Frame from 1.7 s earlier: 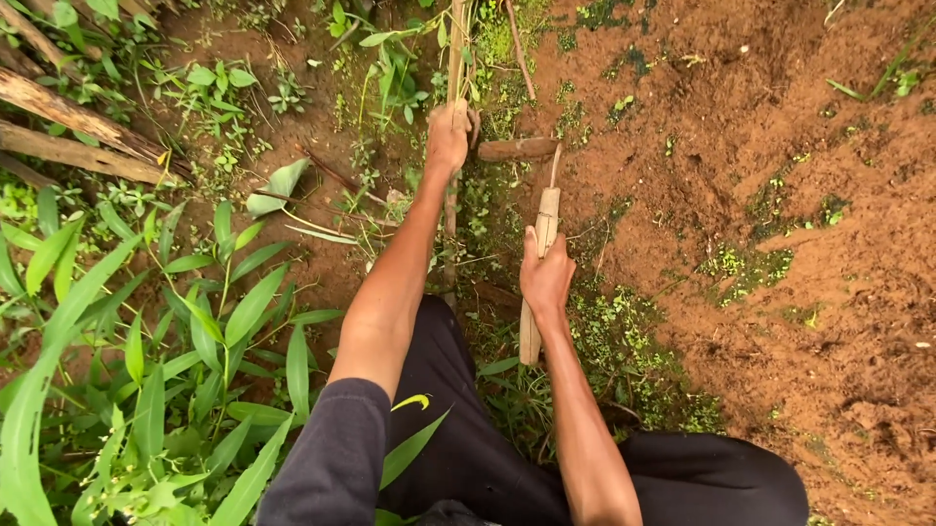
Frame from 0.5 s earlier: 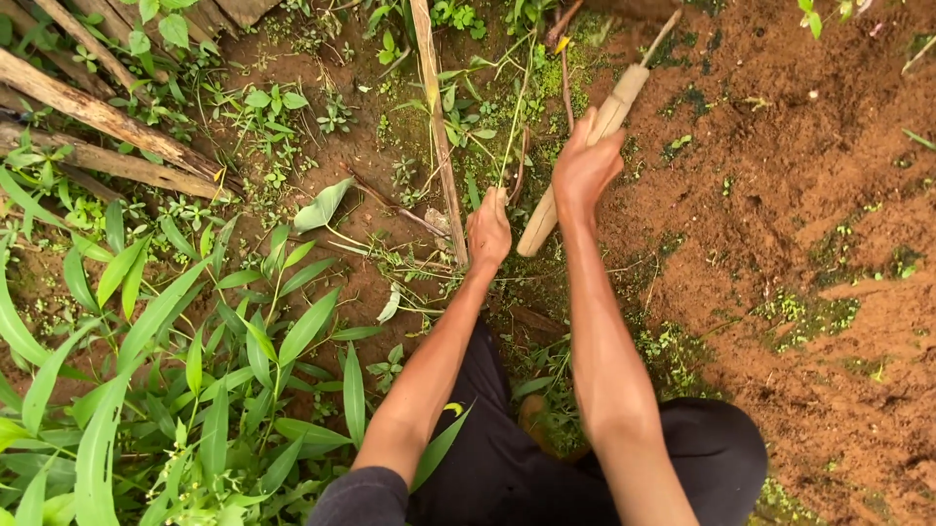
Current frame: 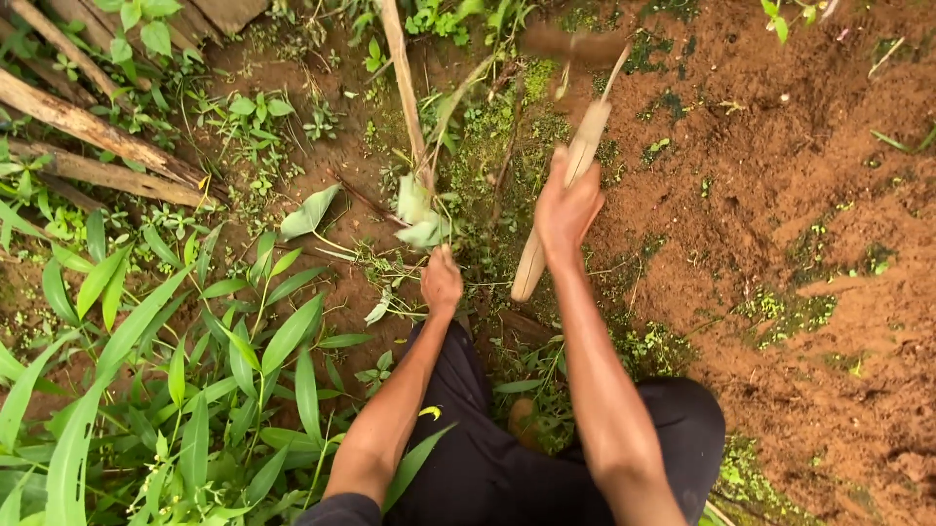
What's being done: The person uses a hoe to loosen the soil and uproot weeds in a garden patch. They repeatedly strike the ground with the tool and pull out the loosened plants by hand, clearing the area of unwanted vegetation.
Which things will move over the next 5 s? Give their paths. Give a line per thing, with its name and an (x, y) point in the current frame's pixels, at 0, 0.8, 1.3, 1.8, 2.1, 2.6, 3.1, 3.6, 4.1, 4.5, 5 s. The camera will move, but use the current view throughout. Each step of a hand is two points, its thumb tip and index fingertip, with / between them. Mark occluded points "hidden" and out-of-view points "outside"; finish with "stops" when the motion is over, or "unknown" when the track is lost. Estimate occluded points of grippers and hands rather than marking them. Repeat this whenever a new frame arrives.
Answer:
wooden-handled hand hoe: (584, 146) (546, 194) (909, 62) (837, 69) (809, 155) (740, 178) (692, 210) (760, 208) (753, 172) (708, 201) (691, 97)
thin leafy weed sprig: hidden hidden hidden hidden hidden hidden outside outside (715, 86) (559, 198) (514, 275)
left hand: (446, 242)/(451, 255) (462, 249)/(448, 246) (470, 257)/(450, 235) (468, 258)/(465, 254) (477, 259)/(478, 258) (694, 135)/(732, 137) unknown
right hand: (563, 144)/(569, 147) (536, 188)/(542, 200) outside (824, 57)/(798, 82) (794, 146)/(774, 153) (713, 185)/(713, 176) (668, 238)/(692, 207) (731, 226)/(734, 219) (730, 175)/(721, 186) (680, 201)/(679, 221) (669, 110)/(670, 126)

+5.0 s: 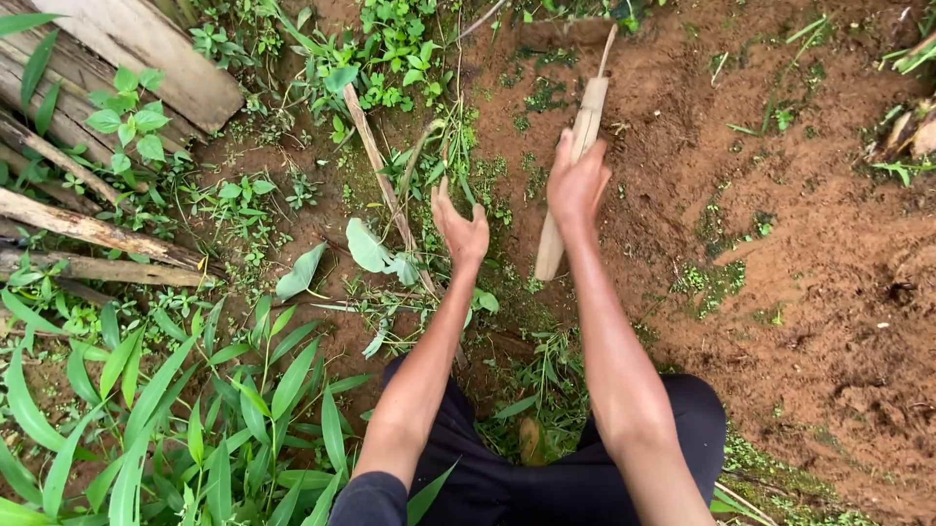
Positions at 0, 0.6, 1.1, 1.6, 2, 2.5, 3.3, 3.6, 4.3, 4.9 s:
wooden-handled hand hoe: (584, 129) (540, 202) (498, 172) (486, 160) (505, 208) (518, 179) (586, 241) (545, 303) (501, 177) (511, 184)
taro stalk with broad pale leaves: (385, 234) (385, 234) (396, 255) (432, 293) (410, 305) (456, 337) (423, 352) stops
tuft of long grass blades: (458, 153) (454, 145) (449, 170) (432, 205) (434, 205) (405, 267) hidden hidden hidden hidden
left hand: (477, 210)/(445, 179) (463, 167)/(449, 168) (446, 200)/(457, 215) (446, 218)/(415, 214) (450, 242)/(460, 248) (445, 288)/(444, 297) (502, 256)/(482, 236) (491, 238)/(481, 228) (475, 244)/(470, 237) (447, 179)/(436, 156)
right hand: (568, 141)/(576, 153) (525, 208)/(531, 215) (482, 186)/(503, 192) (473, 177)/(491, 176) (496, 229)/(526, 220) (507, 200)/(528, 202) (560, 252)/(571, 257) (528, 304)/(538, 311) (488, 183)/(493, 194) (504, 195)/(511, 194)

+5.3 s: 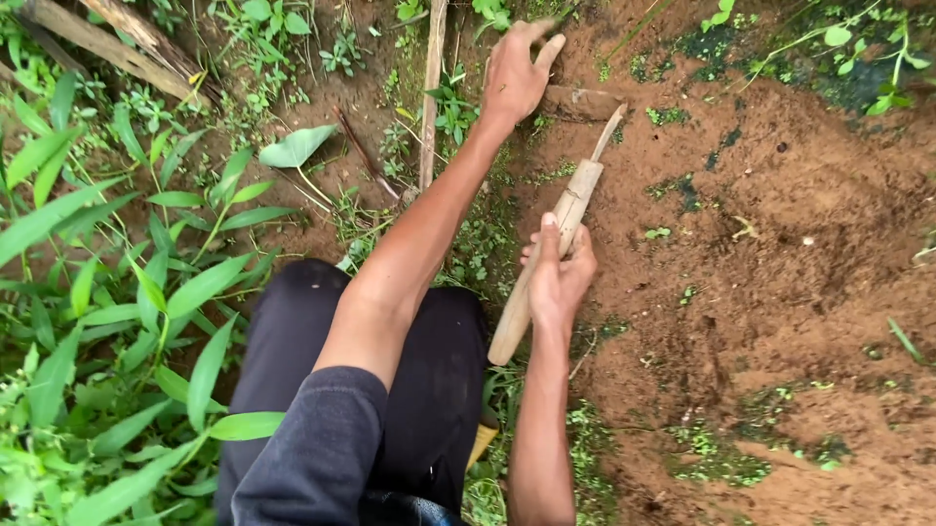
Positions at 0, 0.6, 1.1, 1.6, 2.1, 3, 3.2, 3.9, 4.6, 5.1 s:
wooden-handled hand hoe: (567, 212) (730, 17) (602, 114) outside (542, 135) (467, 253) (513, 180) (493, 196) (487, 276) (495, 321)
long flat wooden stick: (431, 95) (431, 95) (431, 95) (431, 95) (431, 95) (431, 95) (426, 99) (429, 113) (423, 136) (416, 140)
left hand: (558, 40)/(543, 10) (536, 44)/(537, 43) (514, 33)/(522, 33) (482, 154)/(485, 142) (462, 134)/(468, 117) (433, 144)/(441, 134) (441, 142)/(444, 135) (429, 140)/(438, 135) (421, 153)/(423, 153) (418, 154)/(416, 159)
right hand: (548, 220)/(549, 222) outside/(710, 6) (583, 106)/(581, 127) outside (526, 130)/(529, 153) (453, 249)/(457, 264) (490, 178)/(498, 192) (470, 193)/(482, 208) (468, 273)/(488, 294) (475, 319)/(494, 341)

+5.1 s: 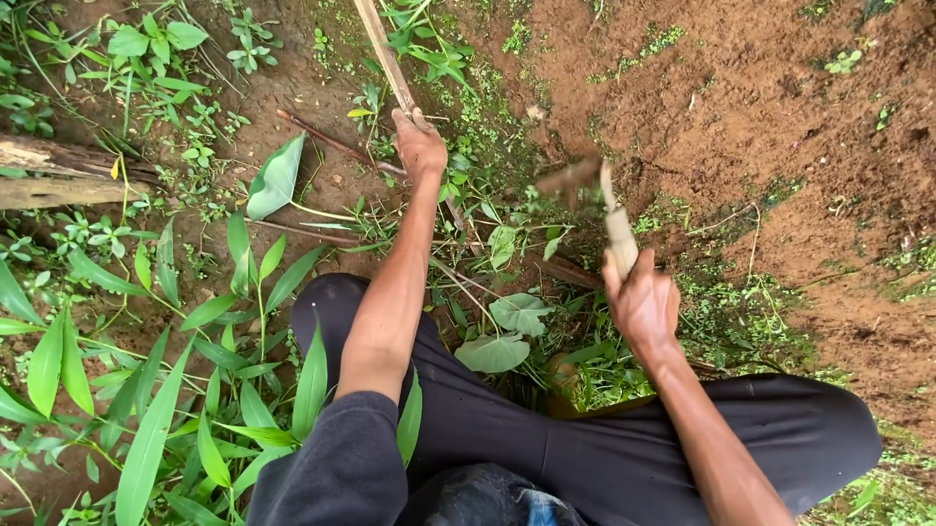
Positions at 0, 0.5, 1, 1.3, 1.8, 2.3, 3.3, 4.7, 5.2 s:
wooden-handled hand hoe: (623, 245) (562, 155) (494, 118) (529, 146) (496, 112) (500, 105) (522, 132) (531, 133) (581, 129)
long flat wooden stick: (404, 96) (393, 105) (386, 107) (398, 94) (357, 94) (421, 75) (473, 72) (441, 56) (458, 46)
left hand: (423, 112)/(419, 119) (409, 106)/(419, 124) (411, 116)/(420, 139) (422, 109)/(437, 127) (361, 74)/(392, 85) (439, 92)/(448, 71) (474, 89)/(474, 90) (431, 73)/(462, 74) (442, 72)/(454, 57)
right hand: (605, 256)/(629, 265) (549, 161)/(554, 173) (479, 130)/(511, 124) (510, 155)/(527, 164) (488, 109)/(479, 126) (507, 93)/(480, 126) (525, 138)/(502, 153) (537, 122)/(516, 161) (582, 115)/(558, 154)

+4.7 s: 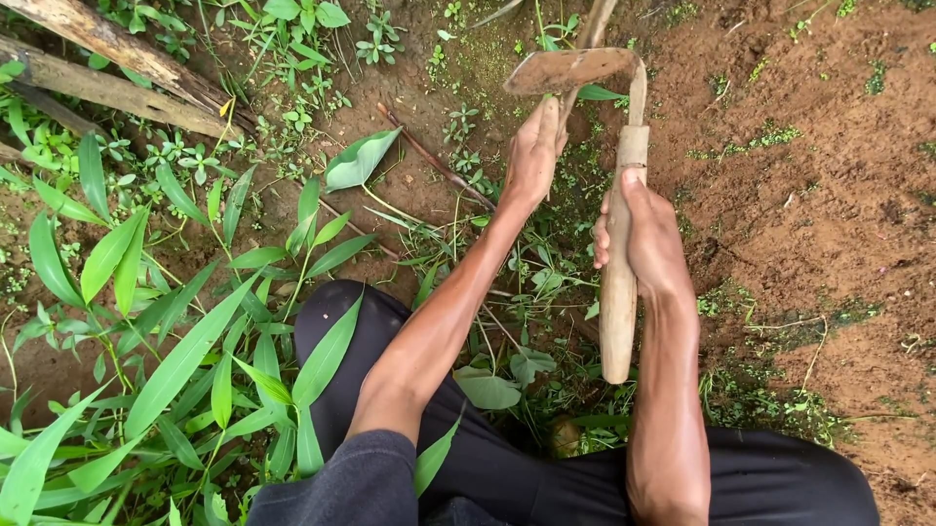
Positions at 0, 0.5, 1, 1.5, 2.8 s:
wooden-handled hand hoe: (627, 187) (681, 196) (689, 184) (609, 216) (794, 71)
long flat wooden stick: (570, 95) (584, 93) (412, 70) (413, 97) (413, 97)
left hand: (547, 110)/(570, 121) (555, 113)/(565, 105) (443, 107)/(424, 110) (616, 168)/(637, 180) (575, 181)/(598, 194)
right hand: (639, 178)/(604, 209) (686, 183)/(650, 212) (660, 205)/(678, 181) (588, 238)/(599, 215) (767, 98)/(791, 112)

